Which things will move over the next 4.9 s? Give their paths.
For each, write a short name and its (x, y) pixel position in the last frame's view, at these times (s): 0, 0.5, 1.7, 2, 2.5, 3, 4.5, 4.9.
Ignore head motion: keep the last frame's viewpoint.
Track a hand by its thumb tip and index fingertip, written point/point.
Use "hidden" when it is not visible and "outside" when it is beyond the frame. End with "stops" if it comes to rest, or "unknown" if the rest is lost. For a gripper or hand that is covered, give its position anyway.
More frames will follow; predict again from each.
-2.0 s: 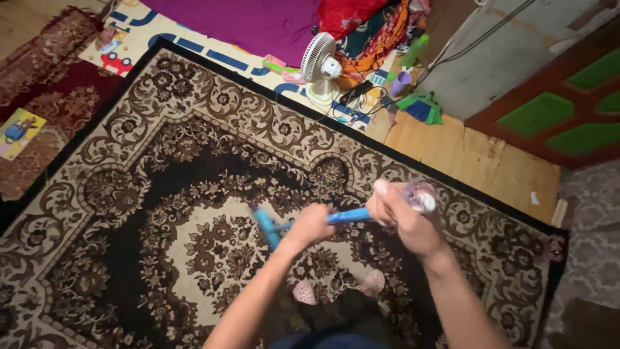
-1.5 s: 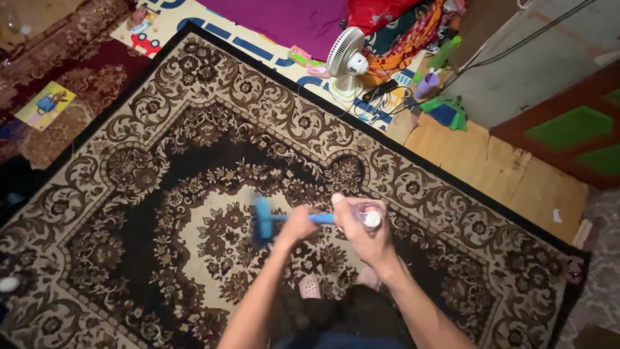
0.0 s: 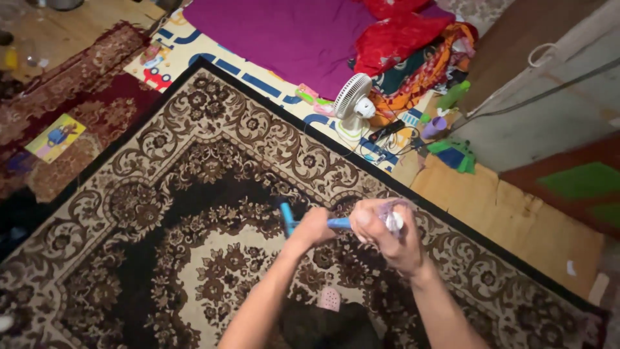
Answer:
blue long-handled broom: (331, 224) (211, 220) (197, 239) (216, 247) (191, 288) (255, 327) (130, 265) (106, 236)
left hand: (334, 232)/(330, 225) (231, 217)/(222, 223) (223, 245)/(225, 239) (259, 249)/(255, 251) (212, 278)/(213, 273) (283, 317)/(283, 308) (182, 270)/(197, 264) (150, 237)/(146, 240)
right hand: (360, 213)/(373, 238) (263, 206)/(253, 230) (199, 234)/(201, 260) (171, 254)/(176, 277) (226, 305)/(224, 335) (237, 347)/outside (30, 269)/(36, 283) (110, 233)/(104, 265)

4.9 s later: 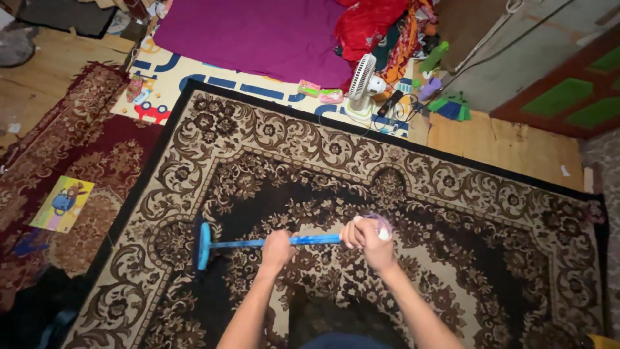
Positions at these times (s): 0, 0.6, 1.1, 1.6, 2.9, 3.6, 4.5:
blue long-handled broom: (294, 240) (362, 229) (347, 237) (437, 215) (470, 189) (519, 168) (531, 163)
left hand: (297, 239)/(292, 243) (373, 231)/(368, 233) (336, 246)/(333, 239) (436, 231)/(427, 230) (448, 201)/(440, 201) (510, 191)/(501, 188) (492, 183)/(483, 182)
right hand: (359, 217)/(368, 244) (377, 229)/(375, 248) (420, 205)/(434, 231) (496, 211)/(518, 226) (555, 181)/(567, 196) (587, 158)/(605, 167) (587, 164)/(595, 177)

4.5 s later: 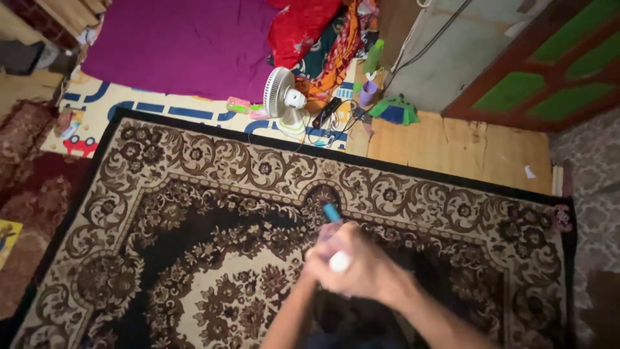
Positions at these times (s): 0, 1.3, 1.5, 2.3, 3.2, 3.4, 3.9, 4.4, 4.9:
blue long-handled broom: (335, 221) (408, 191) (409, 190) (449, 173) (454, 157) (484, 140) (445, 172) (522, 133) (452, 177)
left hand: (334, 229)/(327, 228) (408, 203)/(404, 201) (392, 203)/(387, 201) (442, 186)/(437, 179) (453, 169)/(449, 170) (482, 157)/(474, 155) (402, 183)/(398, 184) (510, 148)/(503, 147) (418, 188)/(410, 189)
right hand: (317, 253)/(324, 271) (444, 191)/(461, 199) (484, 162)/(497, 181) (434, 207)/(457, 215) (518, 141)/(536, 149) (546, 136)/(573, 143) (554, 115)/(568, 129) (571, 143)/(593, 145) (551, 117)/(570, 129)

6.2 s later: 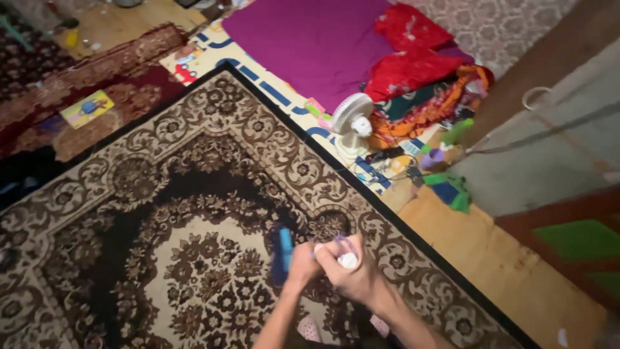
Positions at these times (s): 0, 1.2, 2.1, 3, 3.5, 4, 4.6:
blue long-handled broom: (302, 255) (264, 174) (161, 183) (130, 135) (127, 104) (114, 95) (136, 58)
left hand: (327, 256)/(322, 255) (297, 194)/(295, 193) (195, 195)/(198, 192) (158, 156)/(155, 155) (174, 140)/(178, 141) (145, 116)/(141, 120) (171, 99)/(171, 103)
right hand: (320, 251)/(329, 268) (249, 162)/(266, 176) (136, 160)/(141, 177) (130, 107)/(133, 120) (83, 73)/(82, 86) (97, 71)/(96, 82) (94, 22)/(98, 37)

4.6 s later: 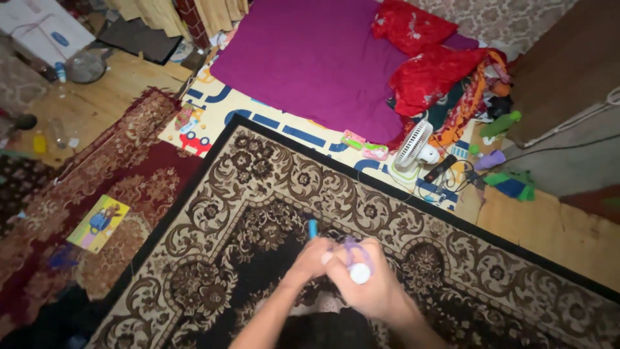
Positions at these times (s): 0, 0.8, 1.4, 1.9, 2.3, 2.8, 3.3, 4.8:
blue long-handled broom: (317, 240) (250, 227) (225, 213) (275, 228) (276, 243) (321, 301) outside outside
left hand: (343, 258)/(336, 258) (267, 231)/(268, 229) (237, 221)/(236, 220) (307, 254)/(308, 251) (293, 248)/(288, 252) (328, 303)/(321, 296) outside/(351, 344) outside
right hand: (327, 257)/(341, 278) (249, 228)/(250, 238) (231, 225)/(231, 238) (263, 242)/(265, 261) (284, 258)/(281, 271) (335, 321)/(334, 348) outside outside

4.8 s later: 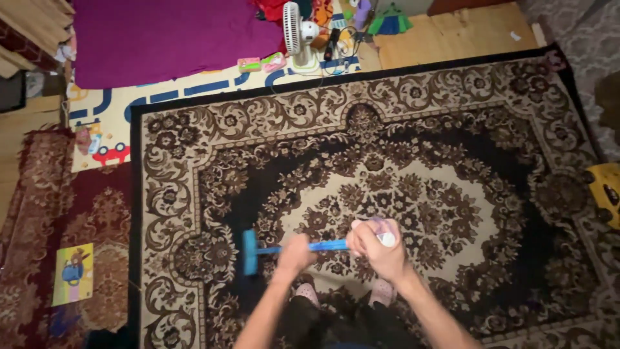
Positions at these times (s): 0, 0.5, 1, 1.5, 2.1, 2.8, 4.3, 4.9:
blue long-handled broom: (312, 246) (431, 215) (405, 228) (455, 193) (436, 206) (488, 150) (478, 98) (502, 39)
left hand: (316, 252)/(308, 249) (424, 219)/(422, 213) (388, 238)/(378, 231) (454, 193)/(441, 203) (425, 214)/(412, 215) (454, 158)/(439, 170) (449, 126)/(439, 123) (464, 77)/(459, 79)
right hand: (355, 224)/(364, 252) (497, 213)/(519, 238) (484, 204)/(499, 224) (516, 202)/(555, 212) (501, 181)/(523, 195) (609, 122)/outside (548, 40)/(567, 44) outside

